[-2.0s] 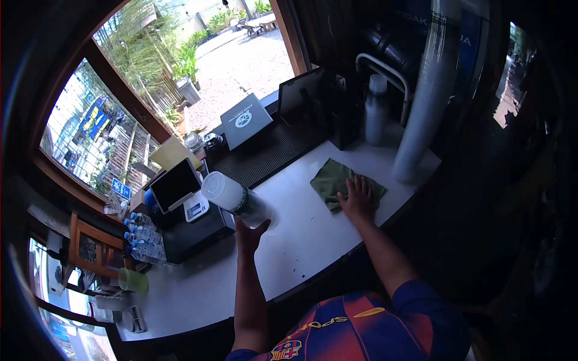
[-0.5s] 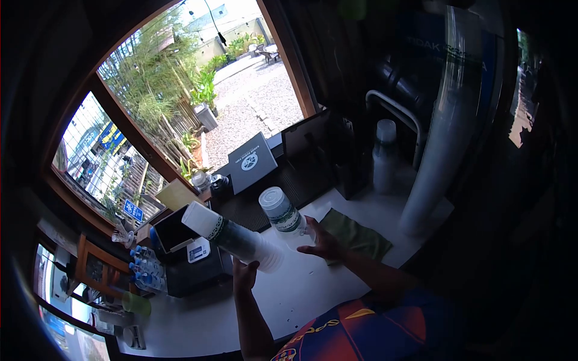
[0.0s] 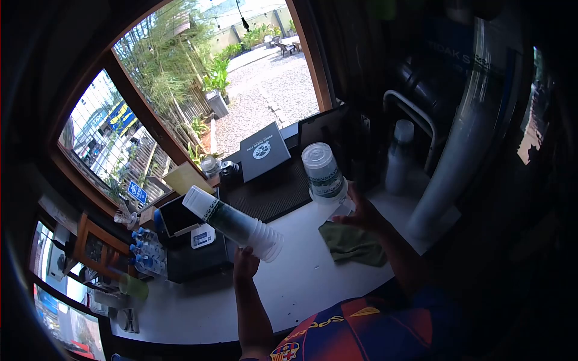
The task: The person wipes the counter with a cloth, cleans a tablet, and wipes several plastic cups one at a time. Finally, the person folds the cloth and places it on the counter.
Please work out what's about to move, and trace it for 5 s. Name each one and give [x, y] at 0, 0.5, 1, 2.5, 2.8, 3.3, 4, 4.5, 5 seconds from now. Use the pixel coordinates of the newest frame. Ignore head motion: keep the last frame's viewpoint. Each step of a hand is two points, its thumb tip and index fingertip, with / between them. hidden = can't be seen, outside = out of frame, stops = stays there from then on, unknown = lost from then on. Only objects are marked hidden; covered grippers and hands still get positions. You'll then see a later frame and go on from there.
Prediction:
stack of clear plastic cups: [233, 224] [251, 229] [251, 238] [248, 236] [254, 246] [279, 257] [264, 259] [188, 266] [277, 261]
clear plastic cup with green logo: [323, 172] [413, 93] [405, 121] [412, 77] [336, 148] [374, 135] [400, 138] stops
clear plastic cup with green logo: [332, 199] [408, 118] [404, 141] [396, 109] [329, 189] [314, 234] [314, 234] [286, 270] hidden
left hand: [250, 249]/[251, 230] [268, 252]/[265, 232] [268, 260]/[262, 241] [268, 259]/[258, 240] [265, 277]/[277, 242] [278, 286]/[299, 257] [269, 294]/[287, 258] [221, 290]/[211, 267] [302, 282]/[279, 259]
right hand: [333, 218]/[340, 180] [394, 130]/[423, 117] [394, 136]/[429, 126] [411, 87]/[427, 75] [342, 157]/[347, 141] [369, 144]/[384, 134] [328, 223]/[327, 190] [290, 282]/[284, 253] [303, 281]/[301, 251]

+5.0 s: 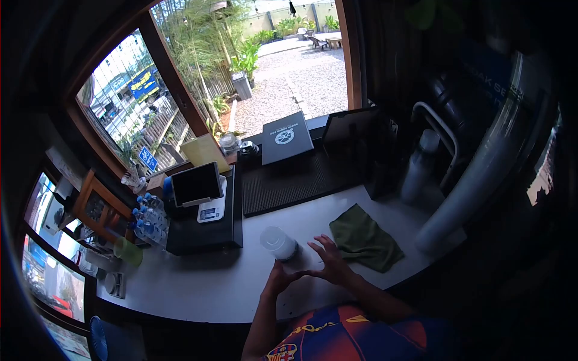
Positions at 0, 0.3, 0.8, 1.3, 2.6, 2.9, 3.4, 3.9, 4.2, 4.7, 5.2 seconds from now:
green cloth: [364, 239] [364, 236] [280, 247] [199, 289] [149, 320] [187, 332] [202, 326] [185, 341] outside outside outside
stack of clear plastic cups: [283, 249] [295, 242] [283, 262] [228, 285] [179, 274] stops
clear plastic cup with green logo: hidden hidden hidden hidden [147, 322] [157, 336] [176, 323] [186, 337] outside outside outside
left hand: [305, 275]/[286, 248] [310, 271]/[282, 245] [293, 286]/[268, 266] [247, 303]/[225, 287] [157, 324]/[149, 306] [166, 338]/[159, 314] [186, 320]/[173, 311] [200, 355]/[177, 338] outside outside outside
right hand: [307, 274]/[311, 243] [346, 241]/[353, 225] [299, 254]/[290, 230] [216, 311]/[204, 278] [175, 337]/[162, 308] [195, 334]/[192, 335] [217, 343]/[205, 332] [191, 339]/[189, 327] outside/[164, 360] outside outside

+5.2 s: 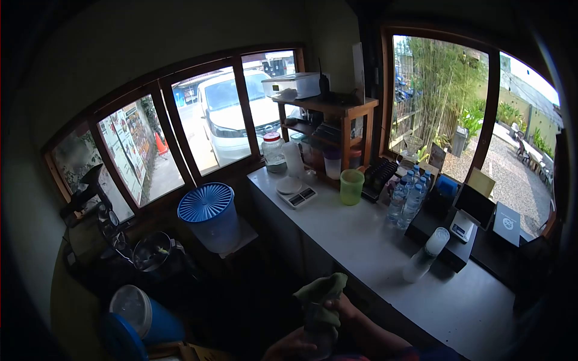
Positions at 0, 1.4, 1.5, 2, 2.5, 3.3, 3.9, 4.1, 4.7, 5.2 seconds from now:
green cloth: [322, 296] [335, 224] [331, 218] [335, 223] [376, 222] [435, 283] [466, 256] [433, 225] [359, 221] [363, 214]
clear plastic cup with green logo: [318, 327] [330, 204] [324, 206] [328, 202] [329, 188] stops
clear plastic cup with green logo: hidden hidden hidden hidden hidden [445, 235] [426, 194] [407, 236] [348, 212] [351, 221]
left hand: [316, 345]/[320, 325] [329, 224]/[326, 208] [324, 225]/[322, 208] [327, 215]/[325, 199] [325, 208]/[320, 197] [453, 237]/[456, 213] [431, 188]/[420, 157] [415, 236]/[412, 218] [347, 198]/[352, 196] [348, 216]/[353, 200]
right hand: [325, 306]/[308, 296] [325, 222]/[329, 216] [322, 216]/[326, 212] [332, 222]/[336, 220] [365, 224]/[374, 220] [426, 282]/[431, 282] [449, 266]/[470, 246] [411, 238]/[423, 222] [354, 216]/[350, 221] [364, 209]/[359, 214]

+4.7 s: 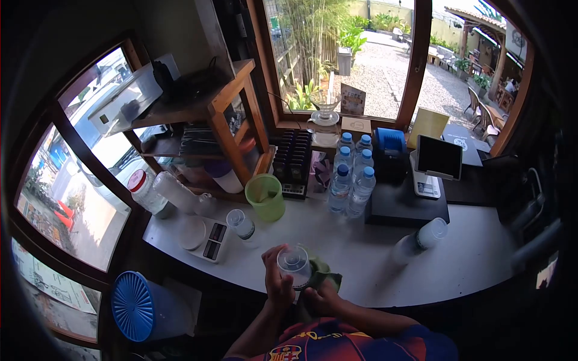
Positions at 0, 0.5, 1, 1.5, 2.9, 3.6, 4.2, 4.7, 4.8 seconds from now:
green cloth: [321, 278] [312, 251] [340, 257] [473, 278] [397, 269] [332, 242] [313, 263] [318, 268] [335, 260]
clear plastic cup with green logo: [294, 267] [298, 257] [279, 217] stops
clear plastic cup with green logo: hidden hidden hidden hidden [366, 264] [313, 254] [293, 269] [287, 254] [289, 244]
left hand: [291, 276]/[289, 249] [297, 268]/[287, 237] [283, 223]/[262, 209] [430, 250]/[421, 217] [384, 286]/[357, 251] [297, 249]/[314, 238] [285, 286]/[298, 247] [269, 250]/[284, 225] [278, 244]/[280, 218]
right hand: [313, 284]/[304, 275] [313, 248]/[305, 247] [356, 261]/[347, 250] [486, 293]/[481, 266] [389, 288]/[381, 257] [318, 268]/[330, 242] [291, 288]/[309, 251] [310, 274]/[312, 262] [332, 263]/[332, 257]

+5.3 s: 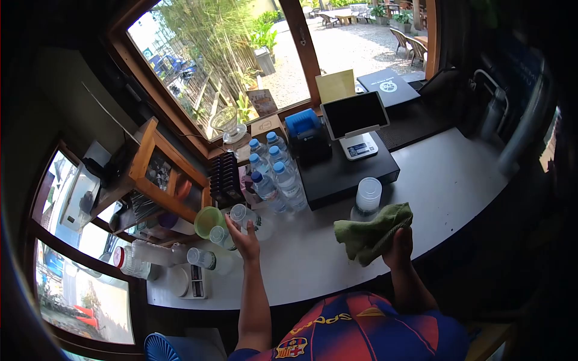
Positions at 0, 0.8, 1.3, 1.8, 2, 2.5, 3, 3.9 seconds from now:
green cloth: [372, 233] [463, 201] [452, 201] [428, 197] [407, 227] [413, 222] [418, 218] [367, 242]
clear plastic cup with green logo: hidden [386, 174] [390, 156] [429, 231] [403, 224] [413, 237] [421, 249] [369, 263]
left hand: [252, 220]/[226, 215] [387, 178]/[360, 153] [391, 183]/[316, 159] [422, 240]/[399, 208] [404, 250]/[369, 214] [402, 254]/[384, 226] [416, 264]/[392, 233] [384, 280]/[345, 251]
right hand: [401, 230]/[388, 215] [485, 196]/[468, 183] [470, 205]/[456, 187] [431, 218]/[422, 190] [401, 251]/[396, 216] [419, 243]/[399, 211] [427, 236]/[405, 211] [384, 262]/[353, 248]

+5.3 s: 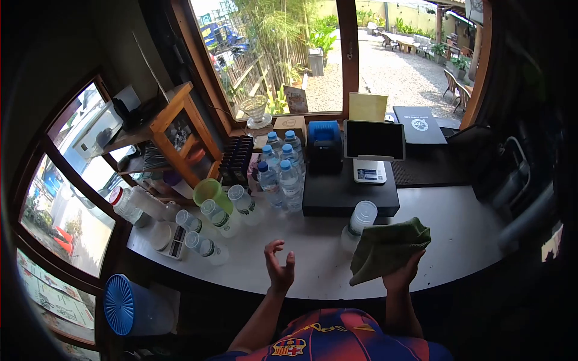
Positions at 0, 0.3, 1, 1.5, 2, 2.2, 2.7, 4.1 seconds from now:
green cloth: [388, 249] [423, 257] [442, 256] [386, 251] [346, 275] [350, 272] [362, 271] [300, 281]
clear plastic cup with green logo: hidden [366, 218] [375, 171] [368, 247] [334, 275] [341, 270] [351, 278] [271, 271]
left hand: [292, 254]/[276, 241] [377, 231]/[359, 204] [381, 173]/[350, 138] [363, 255]/[363, 230] [326, 273]/[318, 252] [337, 273]/[325, 251] [356, 286]/[338, 257] [275, 279]/[259, 260]
right hand: [423, 251]/[404, 231] [450, 263]/[439, 244] [470, 266]/[461, 243] [388, 251]/[386, 215] [353, 268]/[340, 242] [359, 261]/[346, 241] [367, 260]/[348, 249] [308, 289]/[294, 276]

